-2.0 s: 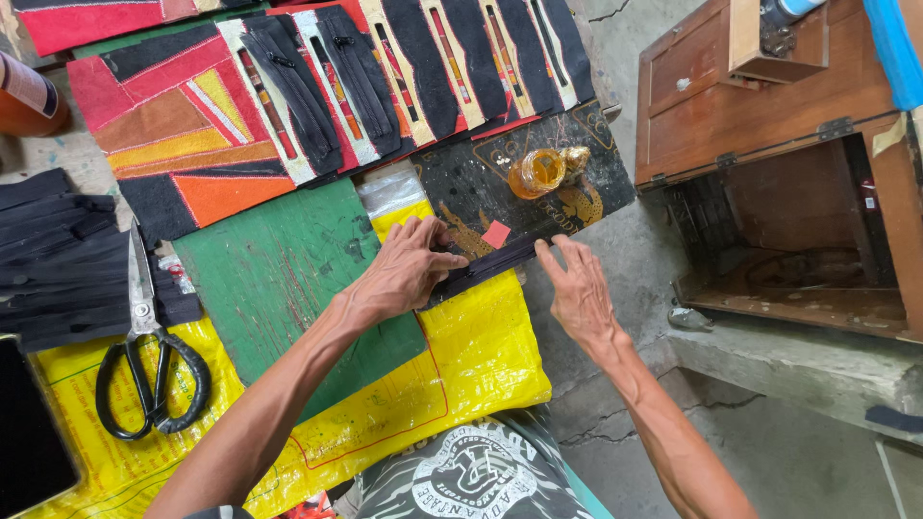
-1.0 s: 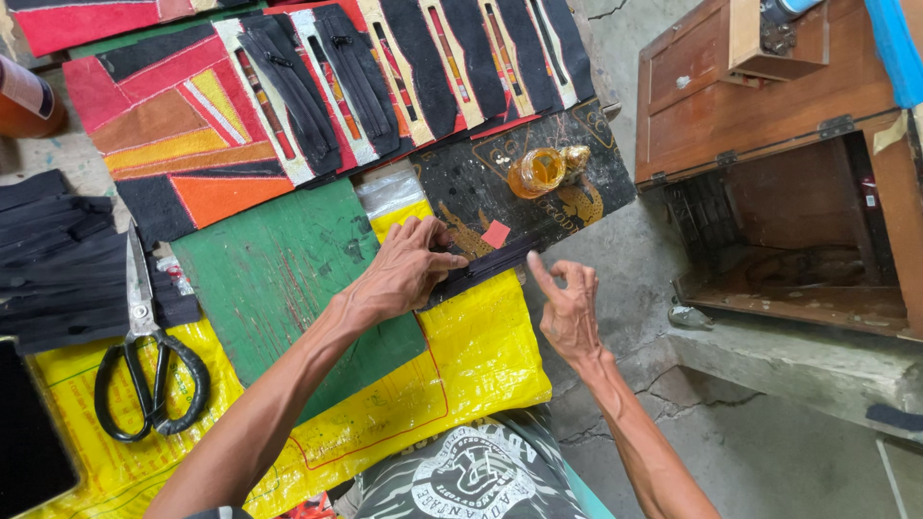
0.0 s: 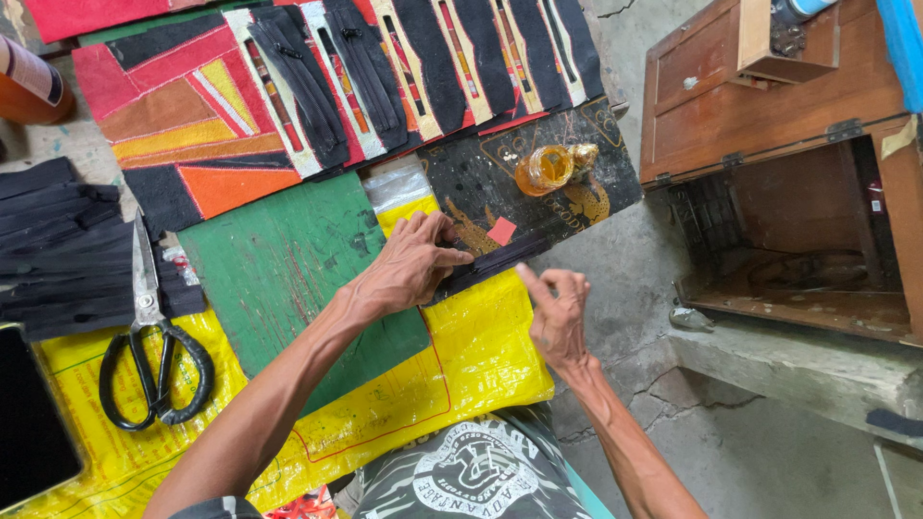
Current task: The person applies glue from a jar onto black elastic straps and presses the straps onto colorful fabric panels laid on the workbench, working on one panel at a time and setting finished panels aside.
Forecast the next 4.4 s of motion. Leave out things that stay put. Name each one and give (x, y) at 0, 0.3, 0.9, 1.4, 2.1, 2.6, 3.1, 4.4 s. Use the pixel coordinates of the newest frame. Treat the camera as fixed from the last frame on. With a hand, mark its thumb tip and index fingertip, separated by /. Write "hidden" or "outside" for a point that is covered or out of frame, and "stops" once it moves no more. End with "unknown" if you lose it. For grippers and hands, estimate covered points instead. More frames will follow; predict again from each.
left hand: (446, 274)/(471, 261) (446, 273)/(472, 261) (446, 271)/(473, 260) (448, 271)/(473, 260) (448, 274)/(443, 270) stops
right hand: (542, 293)/(517, 263) (535, 298)/(509, 269) (522, 304)/(492, 275) (503, 324)/(482, 291) (512, 284)/(504, 238) (491, 285)/(514, 247) (562, 255)/(593, 222) (499, 280)/(498, 234)

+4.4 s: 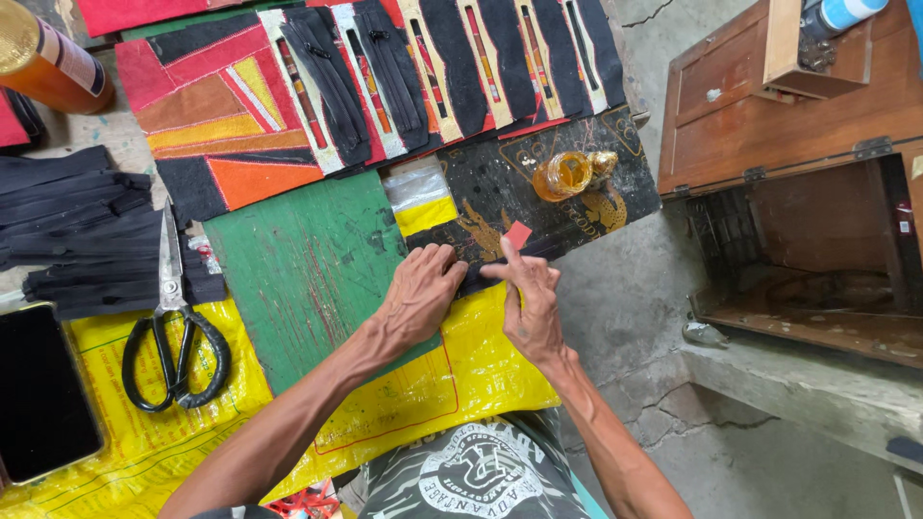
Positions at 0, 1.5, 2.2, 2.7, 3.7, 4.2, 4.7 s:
left hand: (451, 288)/(459, 272) (460, 271)/(459, 261) (455, 292)/(480, 269) (454, 301)/(499, 278) stops
right hand: (511, 285)/(512, 238) (535, 258)/(576, 220) (544, 255)/(583, 218) (541, 250)/(581, 211) (591, 206)/(567, 180) (609, 218)/(590, 181) (701, 232)/(740, 193)

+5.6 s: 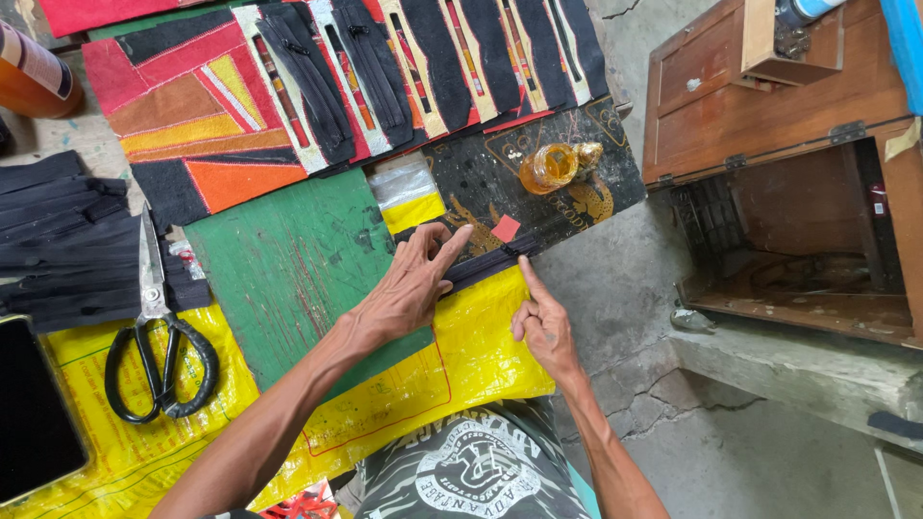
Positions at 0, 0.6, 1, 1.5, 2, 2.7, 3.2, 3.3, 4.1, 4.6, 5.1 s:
left hand: (447, 290)/(470, 227) (432, 252)/(434, 204) (439, 253)/(439, 204) (432, 265)/(448, 213) (431, 277)/(454, 214) (429, 276)/(452, 217) stops
right hand: (530, 319)/(525, 258) (500, 326)/(475, 281) (490, 338)/(456, 290) (481, 340)/(451, 288) (490, 338)/(466, 285) (486, 335)/(461, 302) (566, 281)/(550, 240) (582, 261)/(568, 227) (563, 268)/(541, 247) (562, 276)/(544, 254) (558, 286)/(535, 242)

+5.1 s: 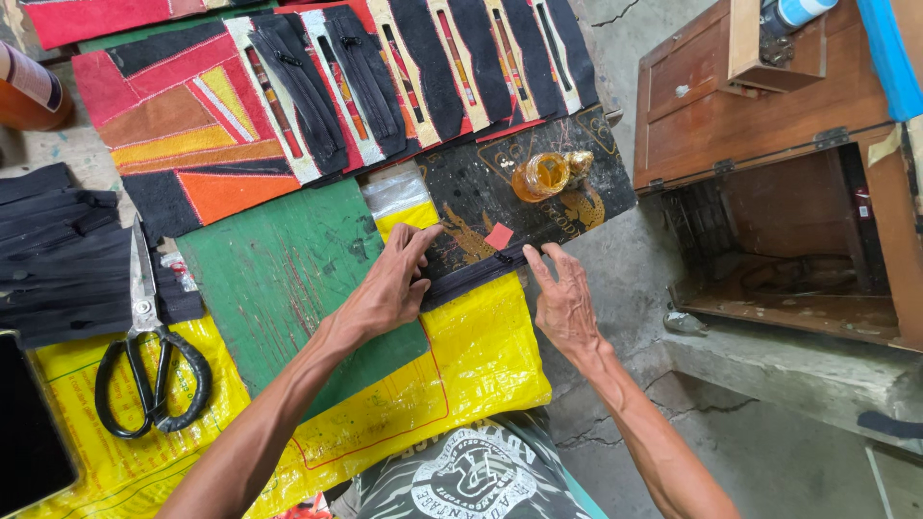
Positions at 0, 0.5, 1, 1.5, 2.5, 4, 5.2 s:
right hand: (552, 292)/(528, 249) (555, 298)/(531, 257) (542, 305)/(514, 270) (534, 306)/(503, 272) (526, 308)/(503, 296) (515, 283)/(518, 276) (576, 175)/(590, 160)

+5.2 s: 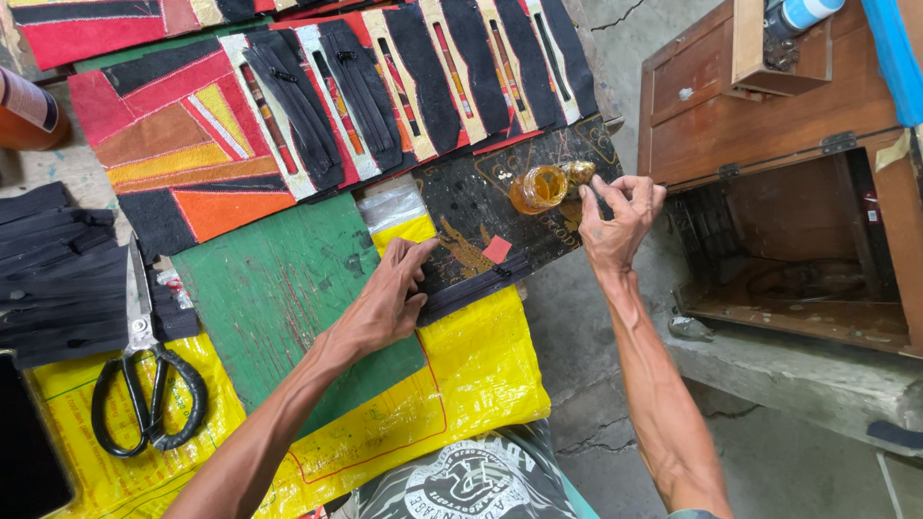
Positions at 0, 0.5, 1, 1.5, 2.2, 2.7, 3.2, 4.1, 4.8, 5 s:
black zipper strap: (472, 290) (470, 290) (480, 280) (492, 282) (495, 272) (448, 139) (432, 95) (423, 78) stops
black-handled scissors: (141, 345) (141, 345) (141, 345) (141, 345) (141, 345) (141, 345) (141, 345) (164, 314) (117, 318) (3, 256)
left hand: (418, 300)/(438, 239) (410, 293)/(441, 246) (502, 279)/(508, 274) (508, 283)/(507, 276) (503, 276)/(503, 267) (447, 96)/(434, 101) (423, 45)/(405, 57) (187, 273)/(155, 268) (184, 359)/(125, 344) (116, 261)/(76, 272)
right hand: (577, 183)/(590, 169) (584, 185)/(601, 179) (590, 192)/(599, 170) (594, 196)/(604, 176) (588, 201)/(625, 181) (588, 205)/(622, 182) (589, 210)/(622, 188) (612, 185)/(645, 158) (605, 164)/(644, 137) (599, 165)/(638, 138)

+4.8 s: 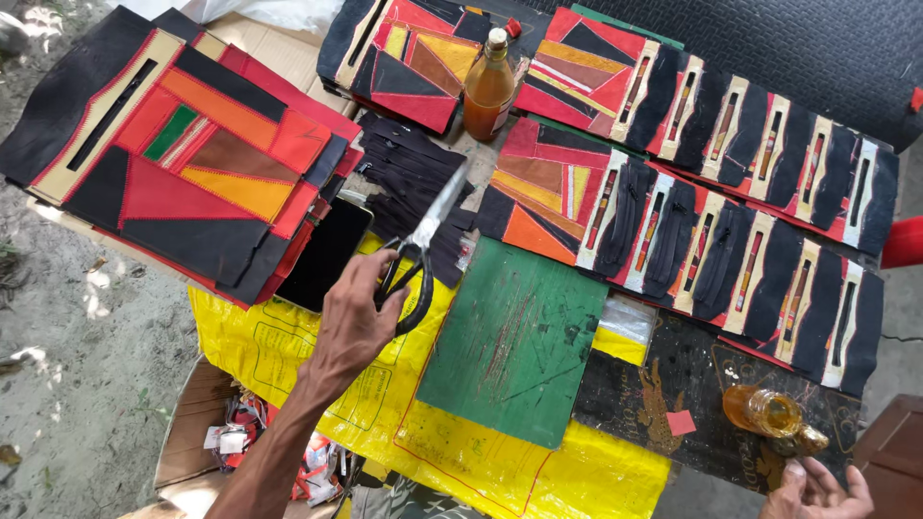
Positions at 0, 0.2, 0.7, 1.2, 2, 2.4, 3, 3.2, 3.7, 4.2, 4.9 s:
black-handled scissors: (417, 242) (412, 172) (316, 83) (331, 104) (331, 104) (331, 104) hidden hidden hidden hidden hidden
black zipper strap: hidden hidden hidden hidden (428, 243) (493, 260) (650, 439) (646, 441) (650, 449) (626, 438) (640, 419)
left hand: (402, 292)/(390, 257) (432, 212)/(410, 201) (346, 79)/(329, 65) (412, 132)/(419, 117) (444, 232)/(451, 229) (517, 235)/(522, 217) (651, 453)/(648, 436) (638, 450)/(640, 433) (636, 452)/(641, 430) (572, 430)/(602, 409) (611, 405)/(613, 400)
right hand: (805, 452)/(872, 465) (800, 448)/(867, 460) (796, 453)/(858, 465) (796, 463)/(852, 470) (791, 468)/(843, 469) (790, 469)/(841, 460) outside outside (666, 496)/(718, 484) (663, 489)/(717, 477) (696, 516)/(752, 514)

